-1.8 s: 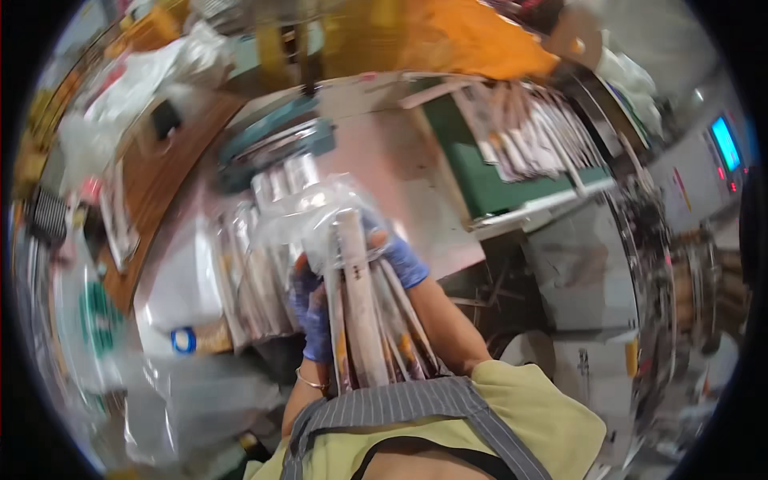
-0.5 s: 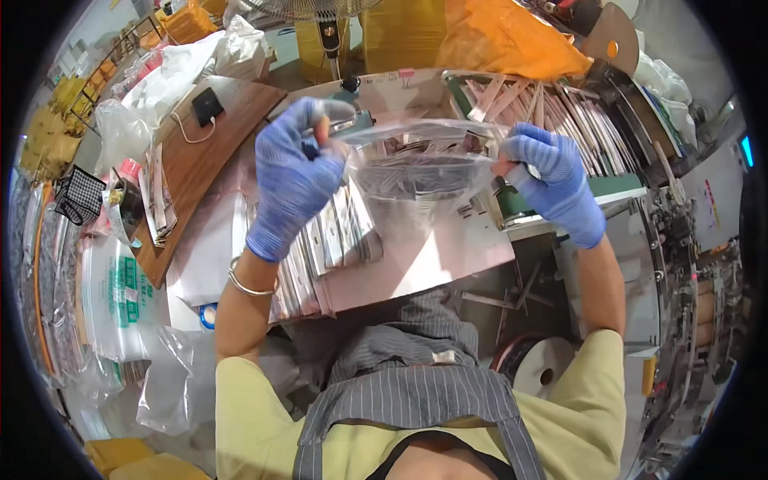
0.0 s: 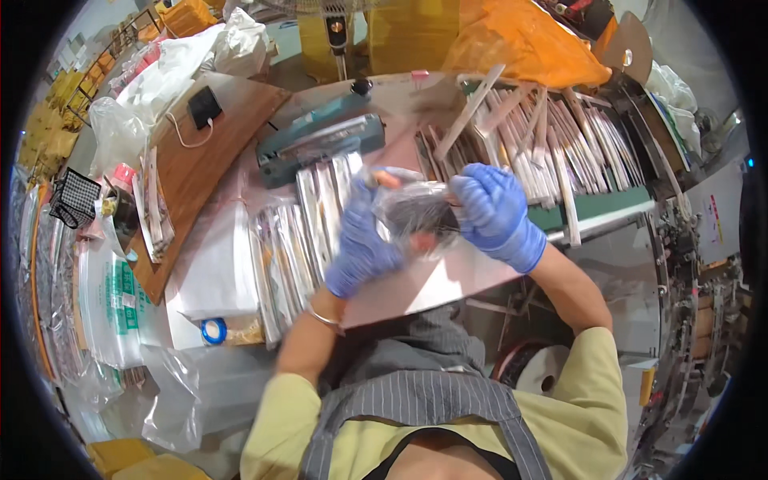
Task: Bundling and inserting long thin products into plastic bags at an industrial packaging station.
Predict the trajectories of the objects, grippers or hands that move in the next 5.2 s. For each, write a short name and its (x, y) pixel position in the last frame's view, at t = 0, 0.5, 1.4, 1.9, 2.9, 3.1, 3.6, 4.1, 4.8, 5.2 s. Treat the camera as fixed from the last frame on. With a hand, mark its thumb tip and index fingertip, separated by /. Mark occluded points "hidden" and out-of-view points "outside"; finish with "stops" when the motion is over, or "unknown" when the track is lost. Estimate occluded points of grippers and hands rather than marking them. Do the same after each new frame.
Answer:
bundle of long thin packets: (420, 218) (366, 204) (352, 223) (143, 296) (188, 429) (224, 403) (250, 392) hidden hidden hidden
small clear plastic bag: (420, 210) (361, 193) (348, 212) (138, 295) (184, 428) (224, 403) (250, 392) hidden hidden hidden
bundle of long thin packets: hidden (445, 172) (445, 172) (445, 172) (445, 172) (445, 172) (445, 172) (445, 172) (439, 181) (435, 186)
large clear plastic sack: (198, 396) (198, 396) (198, 396) (198, 396) (203, 433) (223, 424) (209, 444) (195, 430) (221, 355) (221, 355)
teal heat sealer: (319, 138) (295, 151) (319, 145) stops
sealed bag of long packets: (330, 210) (330, 210) hidden hidden (199, 460) (232, 427) (252, 406) hidden hidden hidden
left hand: (437, 228)/(410, 202) (352, 174)/(355, 176) (348, 240)/(336, 224) (150, 417)/(124, 395) (176, 453)/(165, 439) (195, 449)/(177, 439) (175, 447)/(180, 451) (152, 426)/(152, 420) (400, 187)/(382, 171) (426, 163)/(399, 170)
right hand: (446, 191)/(450, 179) (344, 81)/(346, 78) (365, 218)/(371, 210) (213, 346)/(184, 273) (208, 439)/(179, 424) (245, 408)/(223, 388) (269, 395)/(257, 386) (248, 407)/(241, 404) (543, 138)/(566, 131) (456, 153)/(476, 148)

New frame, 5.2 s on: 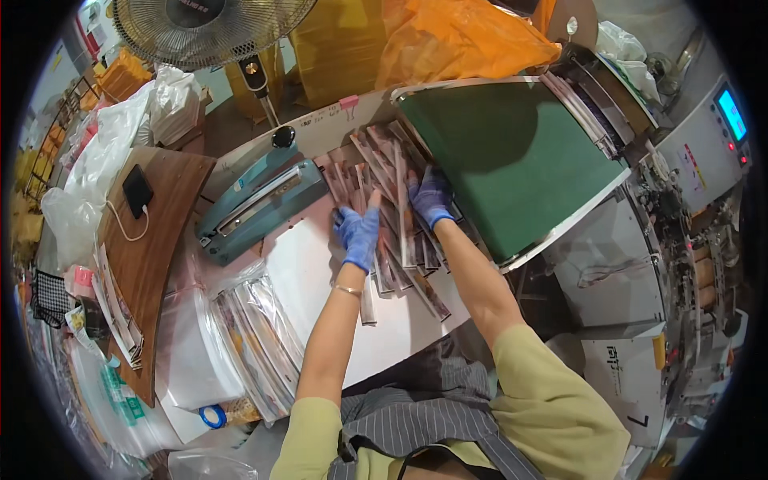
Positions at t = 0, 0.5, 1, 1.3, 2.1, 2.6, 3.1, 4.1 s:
bundle of long thin packets: (390, 216) (394, 352) (356, 314) (343, 314) (343, 408) (337, 411) (340, 415) (341, 426)
small clear plastic bag: hidden hidden hidden hidden (200, 358) (201, 358) (234, 368) (239, 359)
left hand: (373, 197)/(348, 209) (395, 358)/(376, 332) (301, 313)/(323, 270) (349, 330)/(314, 245) (207, 369)/(199, 368) (218, 367)/(212, 364) (228, 385)/(234, 389) (289, 395)/(282, 365)
right hand: (404, 177)/(425, 164) (407, 338)/(398, 325) (380, 365)/(385, 250) (369, 362)/(341, 272) (294, 351)/(300, 354) (286, 360)/(295, 362) (284, 358)/(294, 362) (281, 371)/(264, 356)

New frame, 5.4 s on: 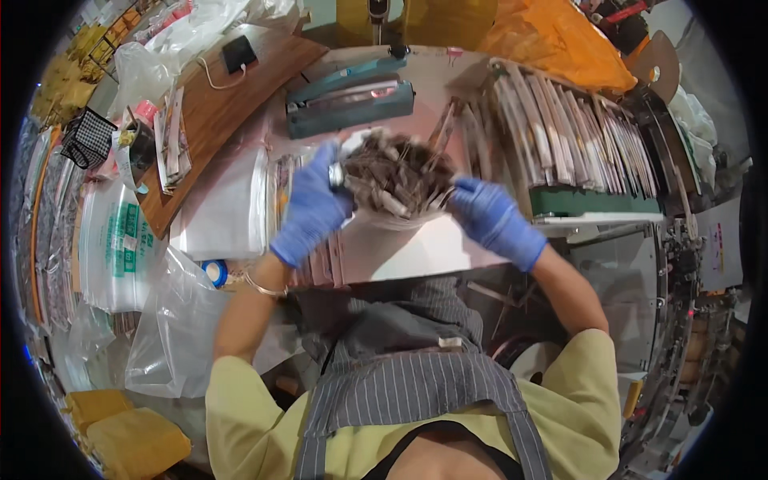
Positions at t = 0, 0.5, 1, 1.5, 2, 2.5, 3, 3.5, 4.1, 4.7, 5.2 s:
bundle of long thin packets: (396, 176) (403, 161) (406, 150) (387, 164) (387, 163) (332, 257) (121, 230) (150, 324) (227, 356) hidden hidden
small clear plastic bag: (396, 192) (404, 162) (406, 137) (384, 160) (385, 159) (330, 249) (124, 220) (149, 320) (226, 356) hidden hidden
large clear plastic sack: (180, 336) (180, 336) (180, 336) (180, 336) (180, 336) (180, 336) (203, 345) (203, 364) (209, 359) (193, 352) (193, 352)
sealed bag of long packets: (300, 222) (300, 222) (300, 222) (300, 222) (300, 222) (290, 267) hidden hidden hidden hidden hidden
left hand: (349, 185)/(353, 143) (385, 122)/(391, 121) (408, 154)/(396, 143) (368, 141)/(372, 145) (370, 145)/(366, 147) (309, 236)/(286, 228) (194, 327)/(171, 316) (168, 381)/(148, 373) (178, 409)/(150, 391) (231, 268)/(223, 270) (211, 264)/(211, 256)
right hand: (467, 207)/(467, 197) (430, 145)/(432, 102) (414, 44)/(417, 47) (411, 60)/(408, 60) (412, 68)/(411, 66) (338, 258)/(341, 247) (145, 255)/(133, 202) (150, 320)/(126, 289) (246, 354)/(229, 333) (381, 231)/(376, 231) (445, 259)/(442, 253)

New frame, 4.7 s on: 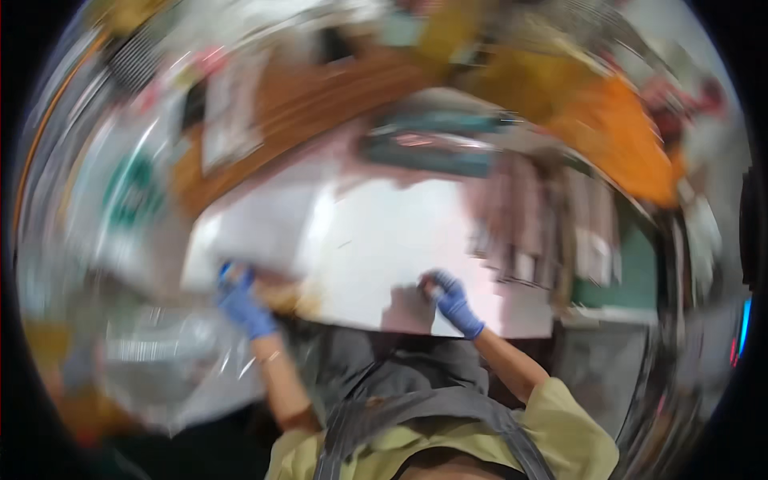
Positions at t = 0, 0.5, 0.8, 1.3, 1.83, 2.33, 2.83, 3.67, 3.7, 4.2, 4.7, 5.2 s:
bundle of long thin packets: (518, 222) (518, 222) (518, 222) (518, 222) (518, 222) (518, 222) (518, 222) (508, 239) (516, 230) (546, 242) (487, 331) (426, 358)
small clear plastic bag: hidden hidden hidden (277, 215) (278, 213) (340, 204) (377, 228) (375, 229) (375, 229) (375, 229) (375, 229) (363, 225)
left hand: (243, 275)/(232, 273) (216, 259)/(215, 249) (226, 273)/(209, 267) (278, 223)/(270, 211) (291, 223)/(282, 221) (352, 227)/(344, 221) (397, 257)/(399, 218) (518, 239)/(509, 211) (522, 243)/(515, 207) (518, 300)/(534, 184) (475, 289)/(482, 291) (369, 243)/(376, 208)
right hand: (428, 284)/(422, 282) (476, 322)/(474, 315) (588, 243)/(597, 233) (560, 214)/(572, 196) (382, 276)/(383, 256) (399, 233)/(402, 236) (484, 214)/(502, 207) (523, 222)/(512, 213) (527, 226)/(520, 211) (525, 288)/(558, 216) (512, 271)/(485, 260) (411, 290)/(394, 287)

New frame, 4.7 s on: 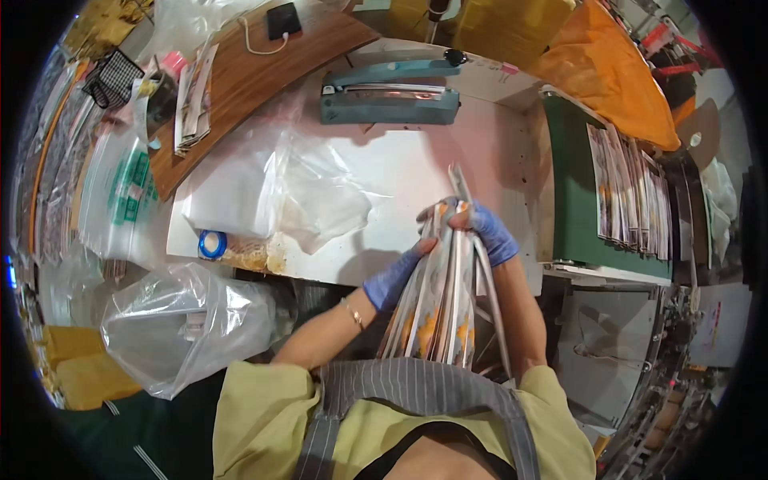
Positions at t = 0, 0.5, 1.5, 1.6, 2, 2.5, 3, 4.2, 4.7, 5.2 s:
bundle of long thin packets: (442, 288) (377, 315) (400, 235) (411, 178) (417, 139) (440, 180) (398, 163) (364, 178) stops
small clear plastic bag: (322, 192) (310, 185) (393, 238) (408, 191) (412, 153) (441, 152) (398, 153) (364, 169) stops
left hand: (428, 242)/(445, 244) (325, 201)/(325, 167) (356, 207)/(364, 184) (354, 140)/(350, 120) (392, 87)/(395, 87) (442, 161)/(429, 145) (379, 121)/(377, 131) (262, 181)/(260, 183) (290, 209)/(290, 177) (443, 178)/(440, 153)
right hand: (460, 219)/(434, 209) (360, 244)/(348, 243) (456, 267)/(457, 238) (481, 214)/(478, 202) (453, 130)/(475, 87) (475, 44)/(481, 43) (457, 64)/(455, 62) (336, 190)/(337, 188) (328, 172)/(347, 133) (462, 242)/(458, 229)

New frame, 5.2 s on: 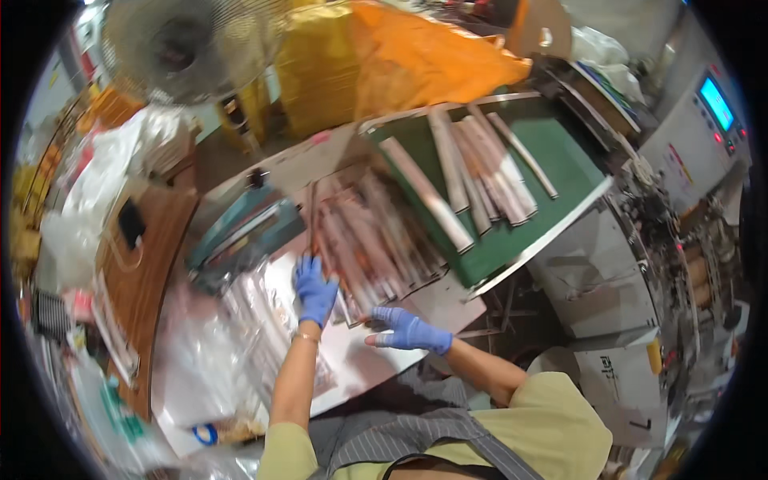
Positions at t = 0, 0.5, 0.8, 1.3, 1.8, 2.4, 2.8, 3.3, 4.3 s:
bundle of long thin packets: (372, 240) (372, 240) (364, 252) (340, 237) (343, 307) (340, 412) (345, 403) (371, 384) (355, 302)
small clear plastic bag: (210, 360) (210, 360) (210, 360) (210, 360) (210, 360) (223, 363) (253, 333) (370, 374) (344, 281)
left hand: (339, 273)/(324, 254) (343, 234)/(336, 232) (358, 218)/(315, 226) (352, 291)/(316, 235) (365, 350)/(343, 282) (256, 392)/(247, 379) (307, 370)/(315, 357) (321, 379)/(329, 368) (339, 262)/(331, 251)
right hand: (378, 331)/(371, 318) (422, 156)/(437, 141) (370, 203)/(389, 183) (356, 278)/(347, 242) (347, 345)/(332, 266) (261, 385)/(253, 373) (286, 370)/(283, 292) (411, 387)/(399, 371) (284, 164)/(289, 163)

